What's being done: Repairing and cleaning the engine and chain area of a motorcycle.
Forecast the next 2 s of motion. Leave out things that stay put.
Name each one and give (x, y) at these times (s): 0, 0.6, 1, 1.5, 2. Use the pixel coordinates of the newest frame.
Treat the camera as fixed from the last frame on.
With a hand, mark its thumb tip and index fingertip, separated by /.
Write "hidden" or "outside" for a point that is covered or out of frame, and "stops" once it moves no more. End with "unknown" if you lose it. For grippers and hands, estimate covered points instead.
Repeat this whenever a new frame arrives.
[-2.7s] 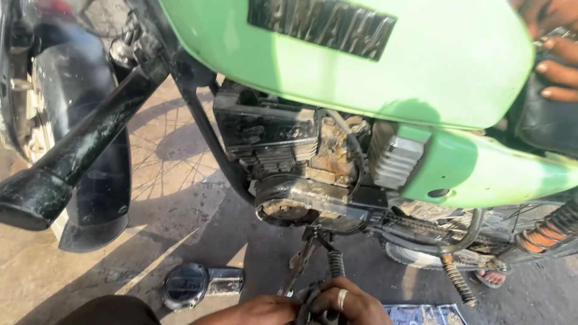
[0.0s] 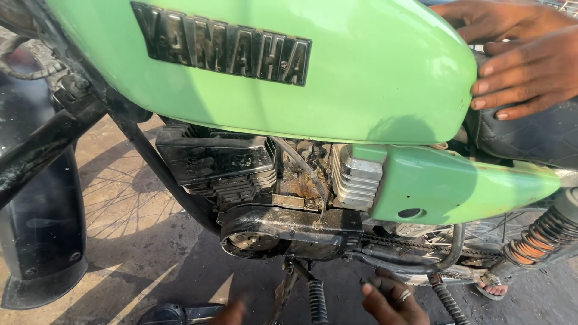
left hand: (258, 305)/(234, 268) (232, 246)/(219, 253) (228, 251)/(218, 256) (233, 243)/(214, 231) (239, 241)/(218, 227)
right hand: (366, 286)/(371, 283) (351, 244)/(351, 245) (347, 250)/(350, 249) (346, 250)/(354, 251) (348, 243)/(352, 243)

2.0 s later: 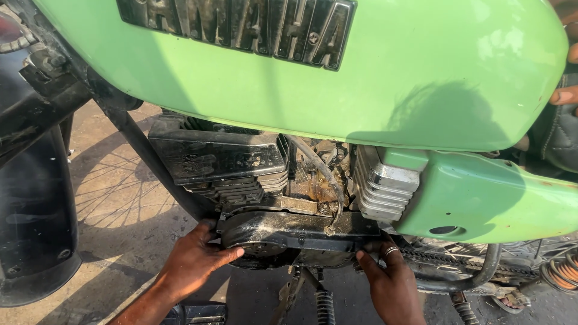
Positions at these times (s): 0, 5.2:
black engine side cover: (298, 238) outside
left hand: (242, 247)/(219, 229) outside
right hand: (361, 254)/(366, 254) (382, 276)/(377, 275)

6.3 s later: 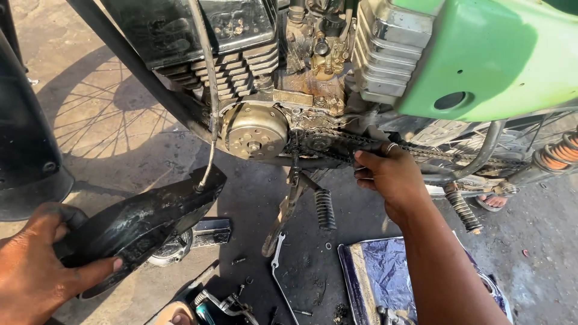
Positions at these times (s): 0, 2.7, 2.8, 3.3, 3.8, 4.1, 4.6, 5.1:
black engine side cover: (144, 229) (238, 221) (254, 205) (301, 159) (294, 153) (293, 153) (290, 146) (288, 144)
right hand: (358, 153)/(359, 155) (312, 234)/(317, 210) (325, 221)/(334, 198) (366, 169)/(392, 150) (356, 160)/(376, 144) (355, 158)/(371, 144) (346, 160)/(373, 137) (342, 165)/(374, 138)

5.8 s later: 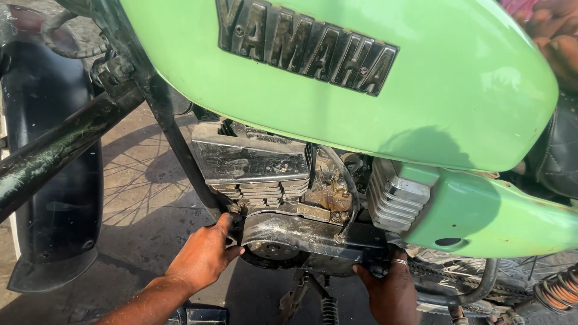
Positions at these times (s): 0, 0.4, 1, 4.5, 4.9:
left hand: (241, 251)/(233, 225) (243, 247)/(233, 224) (245, 244)/(234, 223) (246, 247)/(228, 216) (248, 248)/(230, 209)
right hand: (357, 266)/(387, 250) (359, 263)/(393, 243) (358, 260)/(396, 241) outside (323, 298)/(312, 295)

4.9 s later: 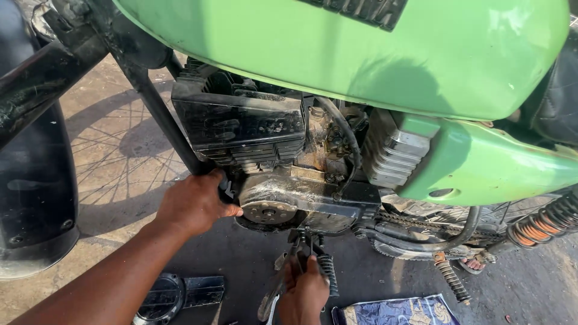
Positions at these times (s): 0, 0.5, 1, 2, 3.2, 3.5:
long dark bolts: (303, 259) (310, 251) (332, 247) (305, 245) (303, 234) (301, 237)
right hand: (315, 257)/(304, 256) (319, 261)/(311, 258) (334, 258)/(316, 250) (315, 243)/(309, 242) (313, 234)/(303, 232) (314, 234)/(301, 232)

